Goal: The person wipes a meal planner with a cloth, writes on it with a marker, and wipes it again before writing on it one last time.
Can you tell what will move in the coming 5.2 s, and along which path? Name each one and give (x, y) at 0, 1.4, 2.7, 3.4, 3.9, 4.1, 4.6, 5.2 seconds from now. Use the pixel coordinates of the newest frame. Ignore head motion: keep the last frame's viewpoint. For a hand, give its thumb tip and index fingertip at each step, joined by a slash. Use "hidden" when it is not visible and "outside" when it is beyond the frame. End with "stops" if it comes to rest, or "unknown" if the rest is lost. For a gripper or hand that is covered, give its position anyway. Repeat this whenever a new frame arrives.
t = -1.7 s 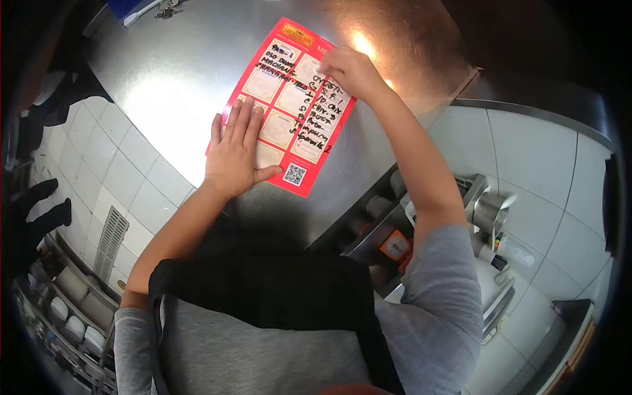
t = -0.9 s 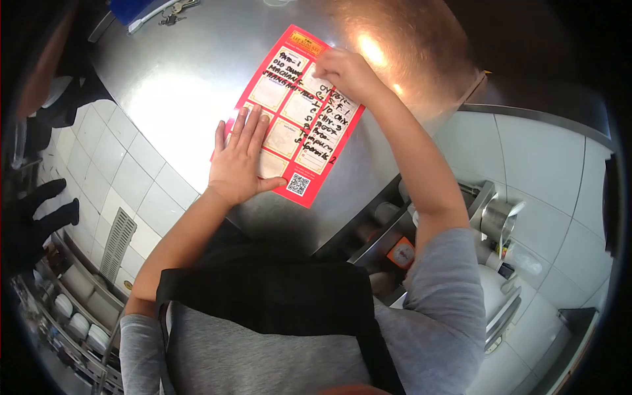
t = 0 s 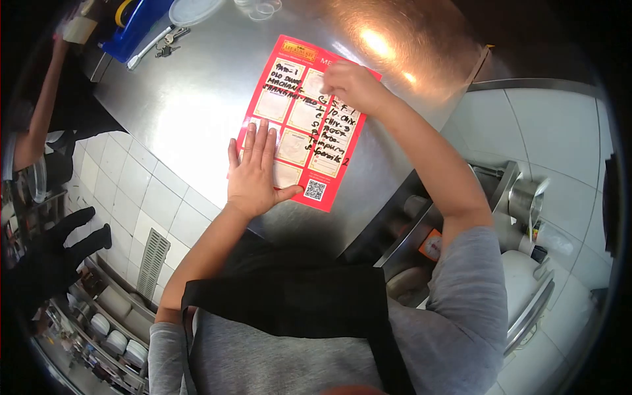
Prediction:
crumpled white wiping cloth: (325, 90) (338, 103) (363, 114) (350, 115) (335, 110) (333, 103) (335, 103) (342, 103)
right hand: (329, 92)/(327, 91) (339, 106)/(337, 104) (362, 116)/(359, 112) (353, 123)/(350, 119) (337, 114)/(335, 111) (334, 105)/(331, 102) (330, 108)/(331, 101) (338, 111)/(339, 105)

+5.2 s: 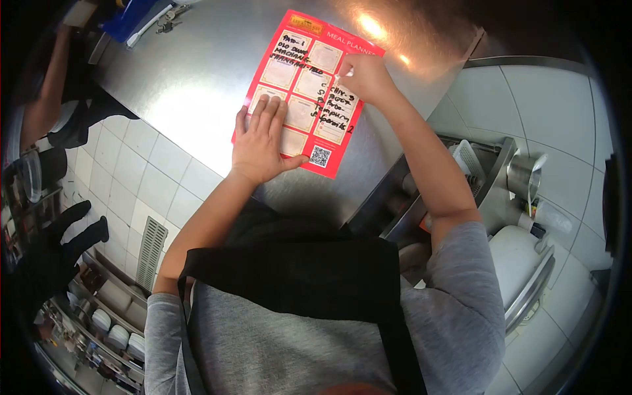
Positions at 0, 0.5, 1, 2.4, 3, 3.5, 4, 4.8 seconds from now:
crumpled white wiping cloth: (346, 72) (393, 94) (353, 89) (400, 106) (398, 108) (388, 106) stops
right hand: (342, 79)/(343, 74) (392, 98)/(392, 93) (353, 91)/(351, 89) (403, 111)/(401, 103) (399, 112)/(399, 106) (392, 112)/(386, 104) stops

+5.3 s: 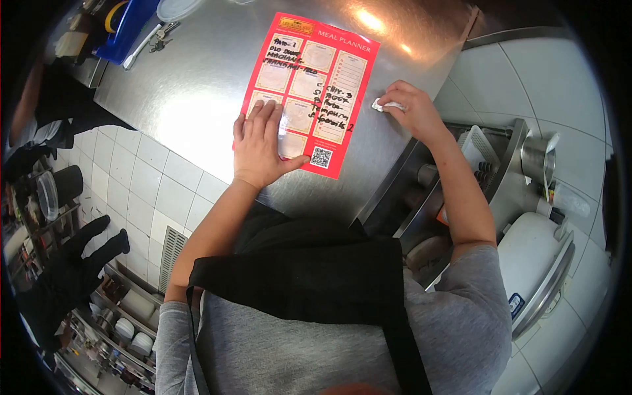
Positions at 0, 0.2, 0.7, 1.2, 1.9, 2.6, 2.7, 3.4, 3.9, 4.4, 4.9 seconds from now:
red meal planner board: (306, 94) (306, 94) (299, 107) (299, 113) stops
crumpled white wiping cloth: (384, 105) (385, 108) (350, 155) (368, 111) (378, 98) (343, 127) (359, 116) (349, 107) (348, 105) (310, 144) (313, 127)
left hand: (307, 158)/(277, 106) (308, 158)/(276, 106) (306, 193)/(282, 147) (298, 188)/(302, 162) (295, 188)/(299, 161) stops
right hand: (387, 109)/(383, 103) (388, 113)/(383, 105) (345, 156)/(346, 149) (361, 108)/(360, 105) (368, 97)/(372, 96) (335, 129)/(332, 123) (347, 118)/(346, 112) (341, 108)/(341, 103) (336, 109)/(335, 105) (303, 145)/(301, 141) (313, 120)/(312, 117)

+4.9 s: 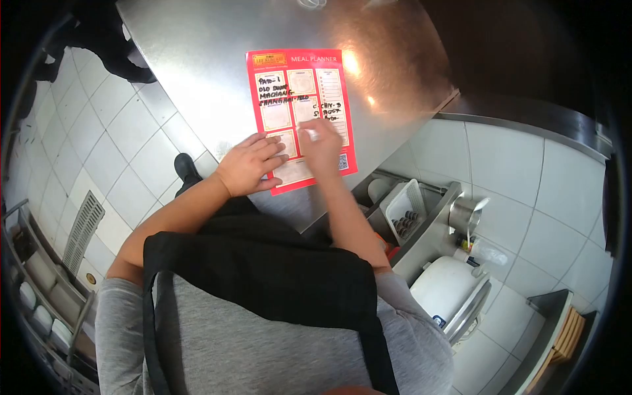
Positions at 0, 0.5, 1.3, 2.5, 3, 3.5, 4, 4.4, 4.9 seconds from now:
crumpled white wiping cloth: (310, 133) (341, 121) (360, 149) (328, 135) (352, 119) (325, 120) (388, 138) (390, 145) (388, 146)
left hand: (277, 182)/(286, 158) (277, 181)/(285, 158) (275, 175)/(285, 154) (274, 184)/(284, 147) (272, 182)/(281, 146) (270, 182)/(277, 147) (272, 180)/(274, 146) (275, 179)/(278, 153) (275, 180)/(279, 153)
right hand: (313, 128)/(312, 125) (334, 120)/(335, 116) (362, 148)/(359, 138) (330, 142)/(326, 139) (345, 123)/(341, 119) (330, 123)/(331, 117) (393, 139)/(394, 134) (395, 145)/(397, 142) (394, 146)/(397, 142)

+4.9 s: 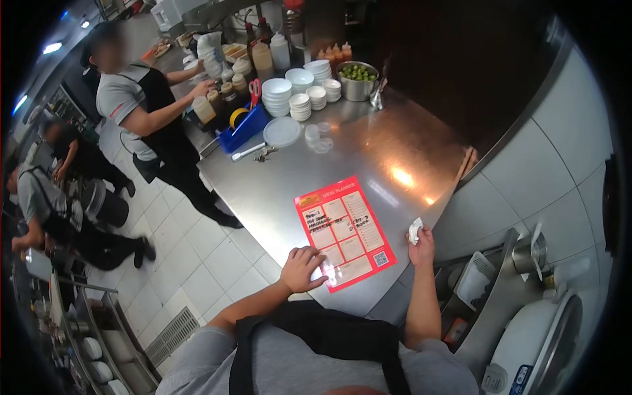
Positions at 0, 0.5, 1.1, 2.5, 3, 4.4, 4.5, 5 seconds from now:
crumpled white wiping cloth: (415, 231) (414, 231) (417, 228) (422, 230) (419, 227) (355, 243) (355, 240) (375, 221)
left hand: (326, 277)/(324, 258) (325, 278)/(324, 258) (327, 287)/(321, 257) (316, 278)/(321, 257) (250, 242)/(230, 219) (313, 271)/(320, 254) (313, 271)/(320, 254) (307, 270)/(318, 253)
right hand: (419, 228)/(420, 224) (418, 228)/(420, 226) (421, 226)/(421, 220) (425, 227)/(424, 220) (422, 225)/(422, 220) (362, 245)/(360, 240) (360, 243)/(359, 239) (371, 228)/(371, 226)

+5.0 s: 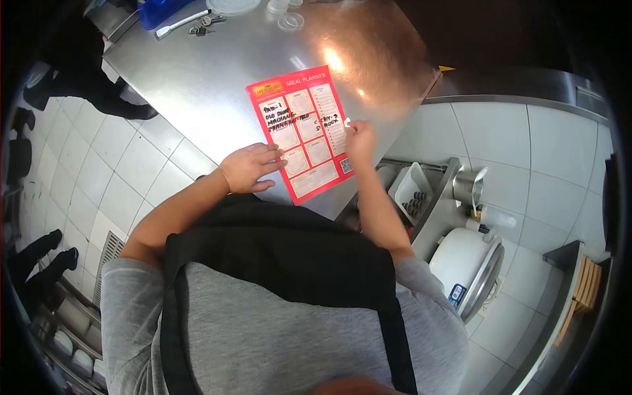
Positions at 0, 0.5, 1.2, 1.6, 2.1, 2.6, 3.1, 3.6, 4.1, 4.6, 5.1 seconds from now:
crumpled white wiping cloth: (348, 124) (348, 125) (348, 128) (348, 124) (347, 124) (340, 128) (344, 124) (313, 131) (337, 110) (312, 121) (352, 128)
left hand: (270, 183)/(285, 162) (267, 181)/(280, 164) (165, 45)/(153, 48) (283, 172)/(296, 159) (274, 187)/(288, 169) (272, 182)/(285, 164) (270, 180)/(283, 163) stops
right hand: (342, 132)/(341, 128) (351, 128)/(351, 126) (349, 127)/(352, 124) (348, 125)/(350, 122) (352, 128)/(347, 125) (338, 134)/(336, 129) (339, 128)/(337, 123) (319, 132)/(316, 127) (336, 116)/(332, 113) (318, 123)/(316, 119) (351, 126)/(350, 121)

